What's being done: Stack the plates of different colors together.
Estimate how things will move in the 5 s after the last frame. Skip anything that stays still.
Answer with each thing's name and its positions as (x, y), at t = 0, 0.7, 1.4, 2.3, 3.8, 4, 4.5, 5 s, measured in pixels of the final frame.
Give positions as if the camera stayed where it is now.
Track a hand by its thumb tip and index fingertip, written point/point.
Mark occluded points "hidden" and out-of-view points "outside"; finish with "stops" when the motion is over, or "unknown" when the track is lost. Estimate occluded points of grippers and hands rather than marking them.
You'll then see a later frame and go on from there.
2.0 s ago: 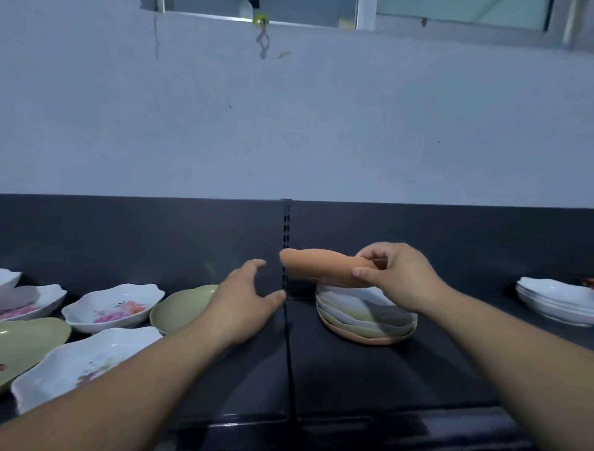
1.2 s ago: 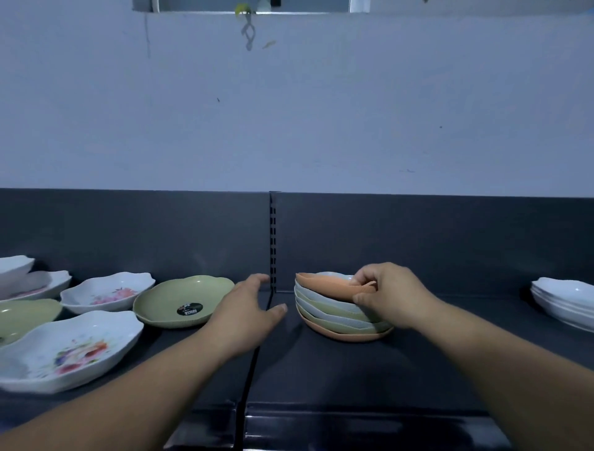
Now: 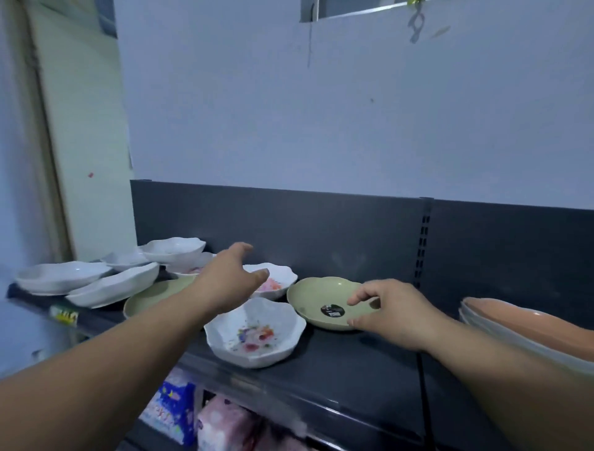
green scalloped plate: (332, 303) (327, 299) (385, 264) (526, 295) (513, 306) stops
green scalloped plate: (158, 298) (158, 298) (158, 298) (158, 298) (158, 298) (158, 298) (158, 298) (170, 300)
left hand: (268, 267)/(251, 242) (251, 286)/(247, 266) (351, 254)/(334, 241) (514, 285)/(472, 263) (336, 286)/(318, 252) (240, 272)/(229, 244) (149, 309)/(148, 281) (153, 317)/(154, 277)
right hand: (346, 321)/(345, 305) (335, 325)/(327, 329) (409, 294)/(417, 286) outside/(589, 325) (354, 293)/(351, 267) (264, 286)/(267, 264) (194, 294)/(207, 277) (218, 297)/(208, 277)

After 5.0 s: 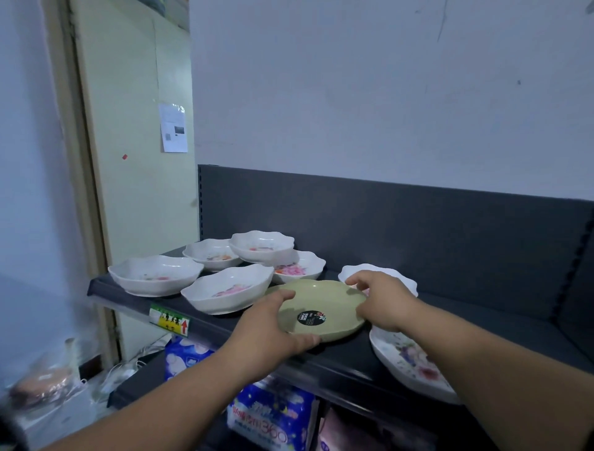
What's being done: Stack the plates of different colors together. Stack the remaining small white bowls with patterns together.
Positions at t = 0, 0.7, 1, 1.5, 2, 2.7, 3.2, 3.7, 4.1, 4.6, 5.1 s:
green scalloped plate: (314, 311) (352, 286) (421, 272) outside outside outside outside stops
white bowl with multicolored flowers: (416, 365) (416, 365) (416, 365) (416, 365) (416, 365) (416, 365) (416, 365) (416, 365) (416, 351) (448, 336) outside
left hand: (320, 336)/(296, 283) (363, 318)/(336, 260) (449, 311)/(413, 241) outside outside outside outside (568, 329)/(516, 276) (443, 369)/(372, 310) (485, 381)/(416, 289) outside
right hand: (362, 308)/(341, 284) (416, 284)/(392, 258) (499, 283)/(476, 255) outside outside outside outside outside/(580, 322) (477, 366)/(468, 333) (499, 371)/(502, 328) outside

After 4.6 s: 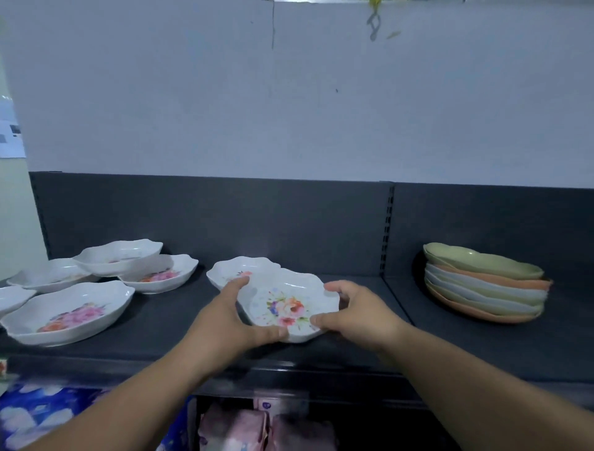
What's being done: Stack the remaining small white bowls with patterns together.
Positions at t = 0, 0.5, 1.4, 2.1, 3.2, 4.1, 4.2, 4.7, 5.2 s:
white bowl with multicolored flowers: (289, 305) (463, 266) outside outside outside hidden hidden hidden hidden
left hand: (289, 333)/(250, 271) (475, 291)/(433, 231) outside outside outside (369, 304)/(323, 260) (323, 321)/(279, 276) (219, 321)/(178, 290) (205, 304)/(172, 279)
right hand: (309, 323)/(322, 288) (512, 282)/(493, 268) outside outside outside (395, 258)/(390, 245) (354, 269)/(353, 255) (258, 273)/(262, 265) (254, 271)/(267, 261)

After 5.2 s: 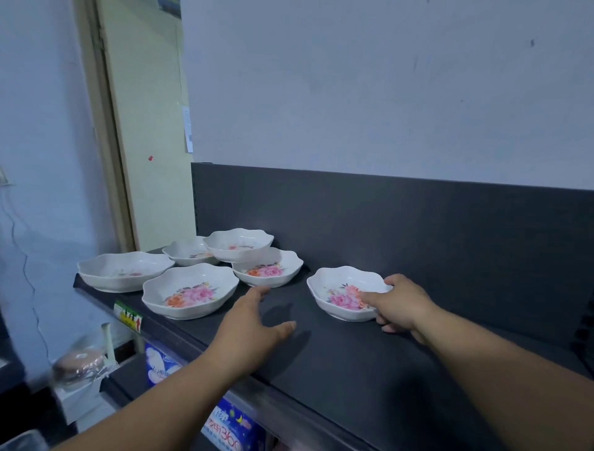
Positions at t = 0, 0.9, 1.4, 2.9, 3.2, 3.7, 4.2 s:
white bowl with pink flowers: (349, 293) (306, 309) (301, 314) (303, 338) stops
white bowl with pink flowers: (190, 291) (190, 291) (190, 291) (252, 268) (297, 293) (309, 308) (304, 308)
left hand: (295, 321)/(269, 281) (247, 296)/(241, 256) (225, 291)/(222, 251) (196, 272)/(190, 236) (248, 293)/(241, 253) (276, 309)/(269, 275) (271, 305)/(265, 272)
right hand: (361, 293)/(380, 281) (331, 330)/(345, 299) (320, 325)/(343, 295) (279, 275)/(279, 263) (340, 295)/(342, 280) (350, 310)/(345, 292) (334, 299)/(340, 287)

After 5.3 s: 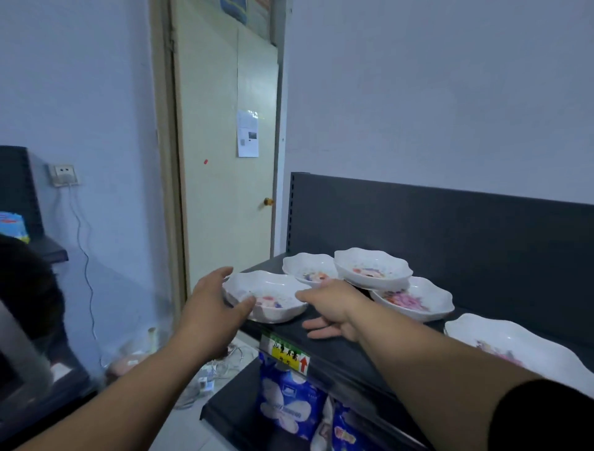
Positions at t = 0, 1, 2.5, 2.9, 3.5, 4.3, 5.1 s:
white bowl with multicolored flowers: (267, 296) (456, 293) (487, 367) stops
white bowl with multicolored flowers: (372, 268) (372, 268) (372, 268) (372, 268) (368, 270) (516, 303) (506, 346)
left hand: (254, 297)/(230, 265) (513, 338)/(437, 261) (546, 358)/(476, 293) (405, 289)/(373, 248) (359, 284)/(343, 245) (515, 326)/(470, 262) (560, 410)/(491, 324)
right hand: (296, 295)/(309, 288) (538, 311)/(513, 278) (571, 320)/(550, 296) (448, 284)/(443, 265) (401, 280)/(397, 276) (593, 317)/(571, 289) outside/(587, 361)

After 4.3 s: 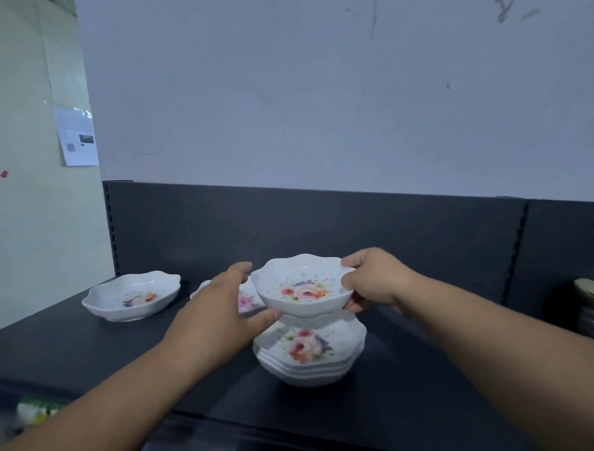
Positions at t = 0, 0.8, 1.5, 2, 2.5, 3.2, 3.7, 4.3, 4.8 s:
white bowl with multicolored flowers: (303, 285) (302, 324) (310, 341) stops
white bowl with pink flowers: (234, 298) (234, 298) (234, 298) (234, 298) (231, 299) (281, 273) (319, 320) (299, 325) (301, 324)
left hand: (281, 310)/(253, 256) (307, 377)/(267, 313) (269, 351)/(235, 295) (205, 318)/(185, 280) (211, 312)/(199, 276) (271, 296)/(244, 242) (332, 355)/(283, 288) (311, 369)/(265, 295) (276, 352)/(233, 277)
right hand: (350, 283)/(343, 262) (361, 323)/(347, 321) (332, 293)/(331, 287) (259, 279)/(270, 271) (259, 304)/(266, 290) (328, 274)/(325, 271) (372, 312)/(350, 286) (316, 322)/(315, 324) (293, 291)/(292, 298)

